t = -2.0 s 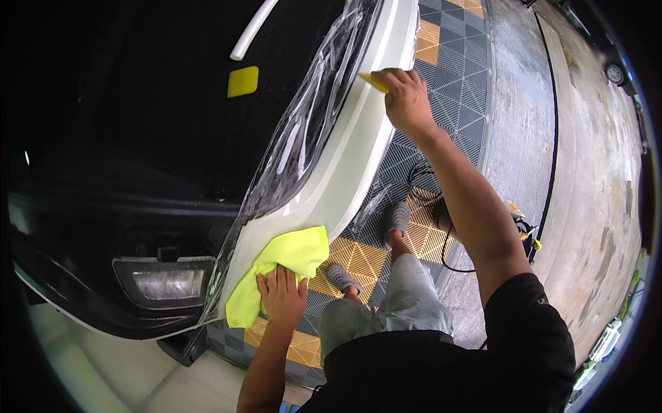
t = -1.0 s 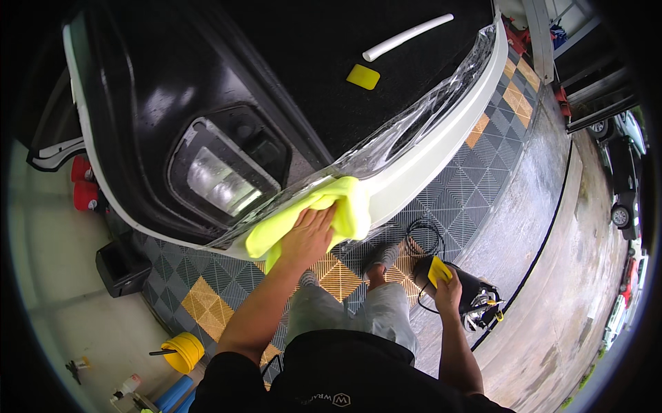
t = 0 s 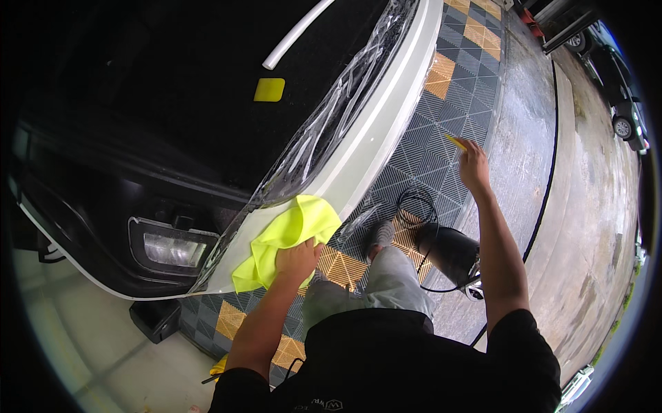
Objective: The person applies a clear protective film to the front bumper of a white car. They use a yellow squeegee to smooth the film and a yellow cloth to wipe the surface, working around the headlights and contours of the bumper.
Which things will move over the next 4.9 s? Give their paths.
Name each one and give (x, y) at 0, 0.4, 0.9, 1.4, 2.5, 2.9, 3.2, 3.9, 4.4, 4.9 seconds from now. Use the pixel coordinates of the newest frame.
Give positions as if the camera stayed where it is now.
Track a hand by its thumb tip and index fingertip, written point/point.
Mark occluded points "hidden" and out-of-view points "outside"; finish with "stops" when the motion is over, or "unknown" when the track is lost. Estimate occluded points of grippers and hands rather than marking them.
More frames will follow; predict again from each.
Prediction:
neon yellow microfiber cloth: (288, 235) (324, 179) (250, 261) (299, 213) (379, 52) (526, 230) (493, 274) stops
large yellow squeegee with blue logo: (456, 142) (448, 241) (452, 263) (461, 307) (445, 347) (415, 358) (459, 357) (429, 305) (343, 345) (343, 333)
left hand: (321, 249)/(307, 234) (364, 190)/(358, 168) (263, 276)/(262, 261) (312, 236)/(312, 211) (412, 43)/(416, 38) (527, 246)/(530, 234) (464, 310)/(469, 292) (305, 340)/(302, 337) (291, 377)/(290, 373) (222, 332)/(214, 322)
right hand: (464, 156)/(456, 140) (455, 246)/(452, 234) (457, 272)/(458, 259) (462, 317)/(464, 305) (443, 359)/(448, 351) (413, 366)/(417, 361) (462, 356)/(465, 350) (422, 308)/(426, 296) (344, 348)/(342, 337) (341, 334)/(347, 323)

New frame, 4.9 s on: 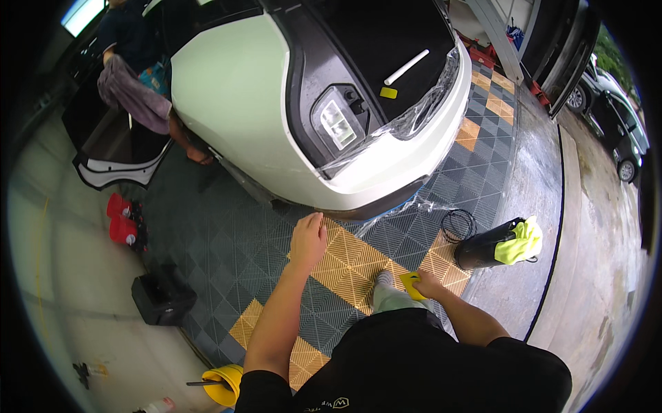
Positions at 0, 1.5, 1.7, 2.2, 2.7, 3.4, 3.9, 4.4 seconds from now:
large yellow squeegee with blue logo: (413, 285) (304, 187) (303, 188) (303, 187) (307, 218) (320, 203) (292, 222) hidden
clear protective film: (419, 119) (395, 124) (393, 126) (395, 124) (401, 118) (402, 124) stops
left hand: (322, 229)/(318, 216) (329, 158)/(330, 159) (331, 161)/(331, 161) (332, 163)/(330, 160) (324, 179)/(329, 170) (299, 199)/(303, 189) (249, 246)/(253, 244) (76, 189)/(74, 188)
right hand: (412, 284)/(416, 275) (311, 184)/(313, 186) (310, 186)/(311, 188) (310, 183)/(311, 184) (313, 214)/(314, 214) (323, 180)/(322, 191) (286, 219)/(291, 216) (243, 232)/(253, 230)

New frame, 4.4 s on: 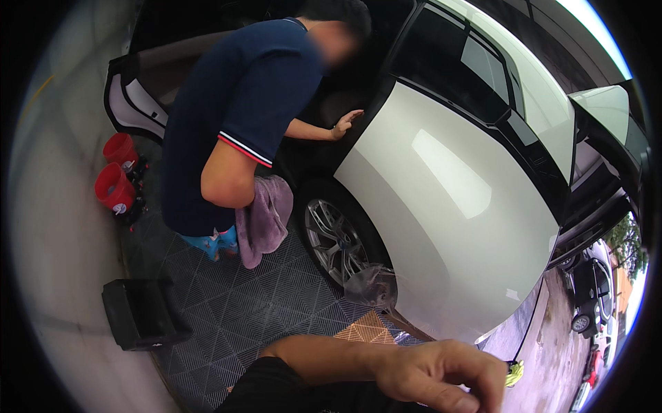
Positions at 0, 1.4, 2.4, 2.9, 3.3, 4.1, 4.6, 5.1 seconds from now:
large yellow squeegee with blue logo: hidden (459, 395) (488, 348) (485, 344) (483, 344) (473, 364) (452, 352) (457, 337)
left hand: outside (455, 339)/(463, 330) (471, 344)/(476, 335) (466, 341)/(471, 334) (459, 342)/(468, 333) (461, 335)/(457, 334) (466, 333)/(462, 333) (487, 337)/(486, 333)
right hand: (392, 357)/(394, 354) (472, 378)/(464, 377) (473, 338)/(476, 334) (478, 336)/(477, 334) (478, 338)/(474, 335) (480, 345)/(478, 344) (458, 350)/(456, 349) (463, 336)/(463, 335)

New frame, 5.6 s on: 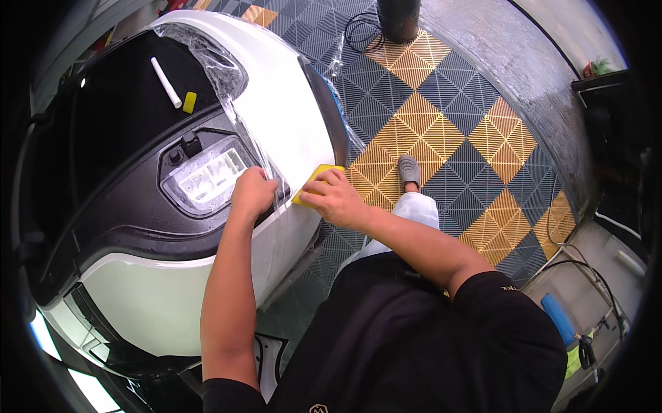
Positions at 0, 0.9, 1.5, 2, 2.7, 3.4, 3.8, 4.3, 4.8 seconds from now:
large yellow squeegee with blue logo: (318, 183) (329, 177) (312, 175) (307, 156) (285, 150) (282, 143) stops
left hand: (272, 185)/(263, 178) (270, 175)/(265, 171) (262, 177)/(258, 172) (265, 150)/(255, 152) (248, 154)/(245, 155) (240, 126)/(241, 127) (239, 117)/(241, 119) (235, 114)/(238, 119) (235, 114)/(231, 120)
right hand: (314, 205)/(305, 197) (321, 200)/(311, 193) (301, 159)/(309, 159) (306, 146)/(314, 138) (284, 143)/(294, 136) (280, 137)/(291, 133) stops

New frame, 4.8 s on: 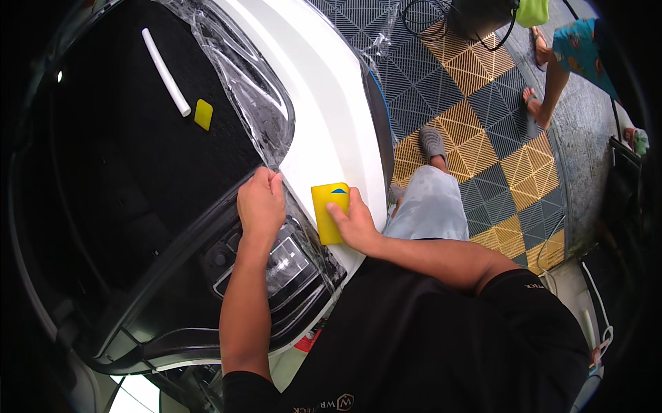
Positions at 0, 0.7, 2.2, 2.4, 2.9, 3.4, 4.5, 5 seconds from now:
large yellow squeegee with blue logo: (331, 213) (302, 175) (303, 155) (326, 183) (302, 147) (291, 163) (312, 191) (347, 144)
clear protective film: (264, 114) (266, 111) (263, 110) (261, 111) (262, 108) (263, 107) (224, 124) (224, 124)
left hand: (278, 176)/(273, 181) (278, 176)/(270, 181) (265, 155)/(257, 162) (268, 159)/(258, 167) (270, 160)/(258, 161) (273, 154)/(261, 157) (181, 354)/(170, 352) (191, 357)/(174, 353)
right hand: (331, 204)/(344, 197) (300, 166)/(315, 160) (309, 174)/(289, 165) (334, 202)/(311, 191) (315, 166)/(296, 159) (296, 165)/(285, 162) (304, 185)/(305, 181) (338, 135)/(341, 127)

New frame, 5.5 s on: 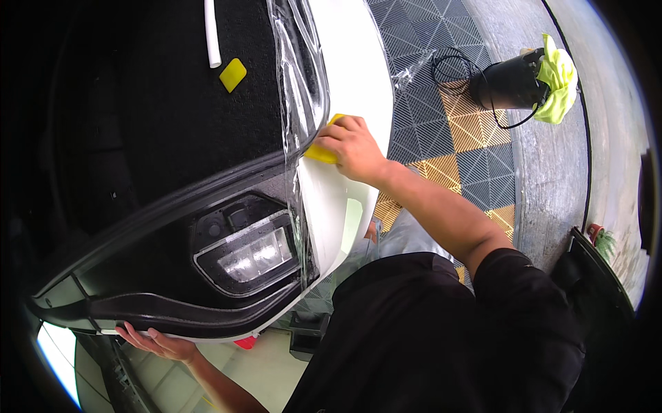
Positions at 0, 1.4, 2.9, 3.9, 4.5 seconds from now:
neon yellow microfiber cloth: (556, 81) (556, 81) (324, 237) (392, 16) (261, 33)
large yellow squeegee with blue logo: (325, 141) (376, 257) (431, 318) (388, 260) hidden
left hand: (147, 334)/(124, 321) (382, 284)/(349, 257) (419, 308)/(414, 308) (384, 240)/(368, 229) (208, 80)/(184, 64)
right hand: (335, 154)/(320, 140) (382, 269)/(376, 251) (345, 241)/(329, 233) (368, 40)/(361, 38) (541, 70)/(536, 64)

